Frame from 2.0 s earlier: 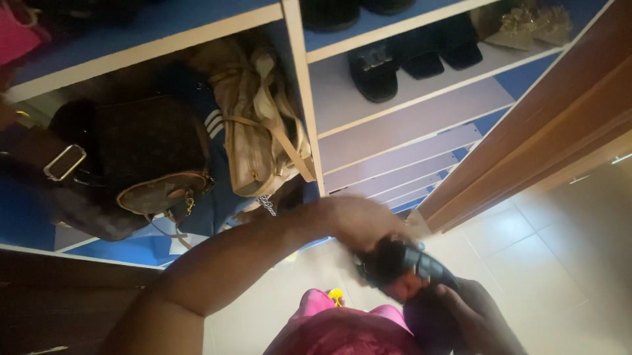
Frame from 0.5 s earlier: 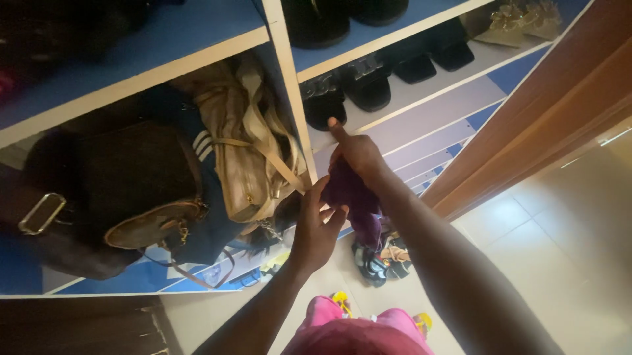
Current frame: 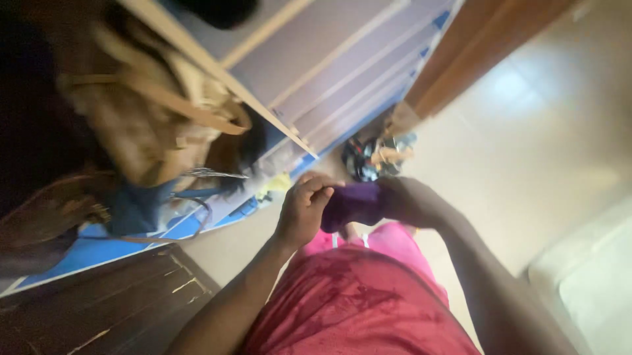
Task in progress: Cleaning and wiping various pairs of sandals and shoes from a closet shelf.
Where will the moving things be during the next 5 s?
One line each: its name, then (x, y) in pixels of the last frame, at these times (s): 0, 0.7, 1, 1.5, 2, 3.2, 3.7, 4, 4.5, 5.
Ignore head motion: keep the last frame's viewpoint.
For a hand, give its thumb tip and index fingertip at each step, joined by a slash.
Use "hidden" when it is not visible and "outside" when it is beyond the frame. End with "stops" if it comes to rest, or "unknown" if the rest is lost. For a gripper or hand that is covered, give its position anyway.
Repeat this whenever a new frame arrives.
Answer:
purple cloth: (354, 204) (435, 230) (450, 227) (437, 216) (456, 237) (425, 221) (461, 221) (517, 190) (480, 215) (584, 230)
black slide with red-green stripe and gold logo: (355, 163) (355, 163) (355, 163) (355, 163) (355, 163) (363, 173) (371, 207) (408, 195) (439, 145) (422, 129)
left hand: (330, 190)/(338, 182) (407, 220)/(402, 214) (444, 239)/(438, 221) (415, 209)/(433, 214) (396, 221)/(399, 213) (384, 167)/(379, 167) (382, 196)/(380, 192) (409, 180)/(406, 174) (429, 111)/(490, 114) (443, 94)/(499, 102)
right hand: (377, 203)/(372, 192) (457, 257)/(450, 232) (464, 254)/(453, 221) (469, 231)/(464, 218) (459, 246)/(456, 243) (433, 232)/(426, 222) (474, 232)/(472, 208) (526, 196)/(540, 175) (539, 187)/(517, 189) outside/(599, 198)

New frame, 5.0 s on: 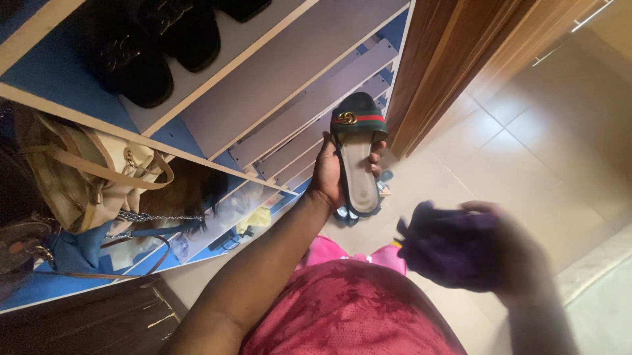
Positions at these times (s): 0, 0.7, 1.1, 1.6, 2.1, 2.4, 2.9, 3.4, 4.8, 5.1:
purple cloth: (452, 247) (406, 174) (397, 182) (391, 210) (426, 211) (422, 209) (404, 218) (458, 270) (507, 216) (462, 201)
black slide with red-green stripe and gold logo: (359, 153) (390, 145) (402, 145) (396, 140) (428, 169) (427, 175) (396, 133) (370, 168) (390, 194) (399, 234)
left hand: (324, 128)/(373, 131) (366, 120)/(412, 126) (368, 127)/(411, 130) (366, 122)/(418, 124) (402, 148)/(432, 148) (402, 152)/(439, 159) (371, 111)/(427, 118) (346, 142)/(388, 148) (409, 198)/(411, 161) (448, 248)/(451, 202)
right hand: (496, 215)/(466, 215) (397, 211)/(414, 163) (389, 196)/(394, 170) (382, 253)/(389, 190) (409, 223)/(425, 172) (412, 231)/(420, 196) (396, 260)/(395, 195) (467, 272)/(454, 243) (512, 205)/(524, 188) (454, 205)/(465, 187)

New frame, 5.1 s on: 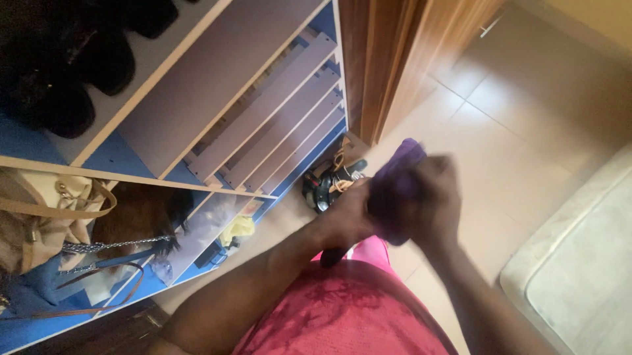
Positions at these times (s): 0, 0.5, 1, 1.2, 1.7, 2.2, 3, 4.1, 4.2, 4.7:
purple cloth: (397, 187) (410, 171) (408, 178) (416, 174) (404, 177) (433, 184) (382, 189) (354, 219) (380, 202) (315, 241)
black slide with red-green stripe and gold logo: (355, 227) (374, 205) (368, 217) (371, 212) (364, 196) (353, 189) (348, 198) (287, 192) (303, 206) (287, 129)
left hand: (395, 235)/(395, 188) (378, 218)/(399, 169) (394, 226)/(403, 175) (386, 228)/(400, 172) (367, 217)/(373, 181) (356, 202)/(360, 161) (350, 185)/(354, 175) (237, 252)/(251, 211) (224, 224)/(261, 218) (303, 178)/(311, 175)
right hand: (391, 192)/(397, 173) (400, 153)/(405, 150) (402, 156)/(412, 160) (403, 160)/(406, 166) (404, 170)/(409, 162) (442, 163)/(448, 152) (373, 193)/(380, 189) (372, 183)/(369, 188) (366, 175)/(363, 178) (313, 200)/(305, 200)

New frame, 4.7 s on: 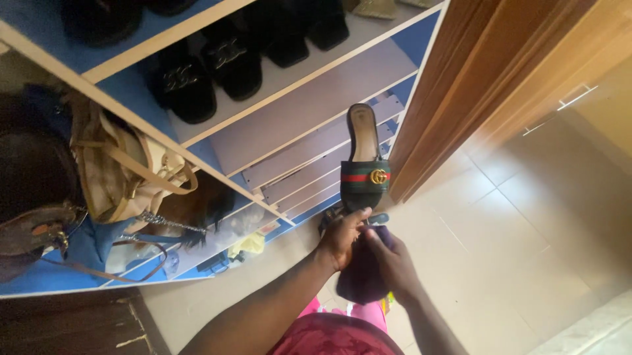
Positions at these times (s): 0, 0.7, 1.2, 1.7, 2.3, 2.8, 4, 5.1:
purple cloth: (363, 271) (386, 172) (390, 118) (392, 150) (390, 286) (376, 269) (417, 278) (467, 297)
black slide with red-green stripe and gold logo: (364, 163) (382, 94) (386, 72) stops
black slide with red-green stripe and gold logo: hidden hidden (333, 214) (333, 214) (333, 214) (333, 214) (414, 220) (465, 227)
left hand: (366, 209)/(372, 209) (386, 120)/(396, 125) (374, 92)/(375, 81) unknown
right hand: (372, 232)/(360, 230) (393, 129)/(387, 130) (401, 81)/(406, 90) (405, 132)/(398, 134) (386, 299)/(388, 286) (402, 253)/(404, 253) (432, 257)/(418, 254) (478, 261)/(467, 275)

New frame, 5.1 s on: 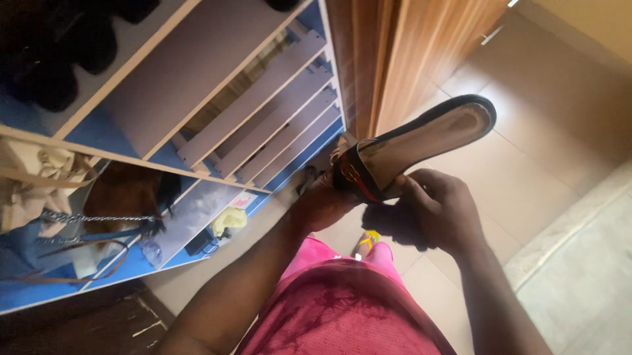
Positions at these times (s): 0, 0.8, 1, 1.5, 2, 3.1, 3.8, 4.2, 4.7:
purple cloth: (397, 222) (388, 231) (388, 237) (386, 242) (393, 241) (400, 264) (390, 167) (384, 203) (356, 230)
black slide with red-green stripe and gold logo: (410, 148) (407, 167) (410, 178) (402, 187) (408, 190) (332, 172) (352, 224) (374, 171) (362, 161)
left hand: (361, 193)/(368, 157) (359, 197)/(368, 170) (358, 203)/(363, 177) (352, 222)/(363, 187) (368, 233)/(377, 184) (333, 160)/(344, 152) (358, 190)/(365, 175) (368, 178)/(376, 145) (360, 143)/(367, 113)
right hand: (402, 177)/(396, 197) (393, 189)/(385, 199) (395, 196)/(390, 207) (390, 209)/(389, 195) (395, 205)/(389, 199) (403, 278)/(397, 259) (380, 168)/(383, 158) (378, 222)/(381, 205) (365, 262)/(358, 228)

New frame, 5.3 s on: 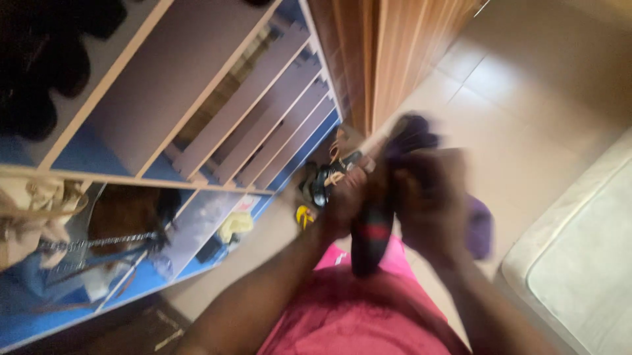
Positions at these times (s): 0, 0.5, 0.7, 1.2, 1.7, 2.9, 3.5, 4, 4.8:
purple cloth: (420, 163) (434, 137) (432, 179) (463, 223) (365, 219) (364, 217) (402, 186) (438, 221) (413, 226)
black slide with red-green stripe and gold logo: (378, 202) (389, 204) (392, 197) (394, 199) (350, 151) (364, 157) (381, 184) (388, 198) (383, 214)
left hand: (376, 172)/(378, 141) (377, 180)/(388, 144) (392, 188)/(394, 141) (372, 206)/(407, 159) (354, 150)/(364, 147) (366, 174)/(370, 177) (385, 194)/(388, 181) (376, 212)/(371, 181) (370, 214)/(366, 201)
right hand: (413, 171)/(423, 157) (435, 144)/(439, 146) (438, 150)/(443, 143) (437, 190)/(441, 170) (373, 219)/(381, 198) (372, 214)/(376, 209) (413, 168)/(410, 163) (433, 148)/(426, 149) (408, 193)/(409, 182)

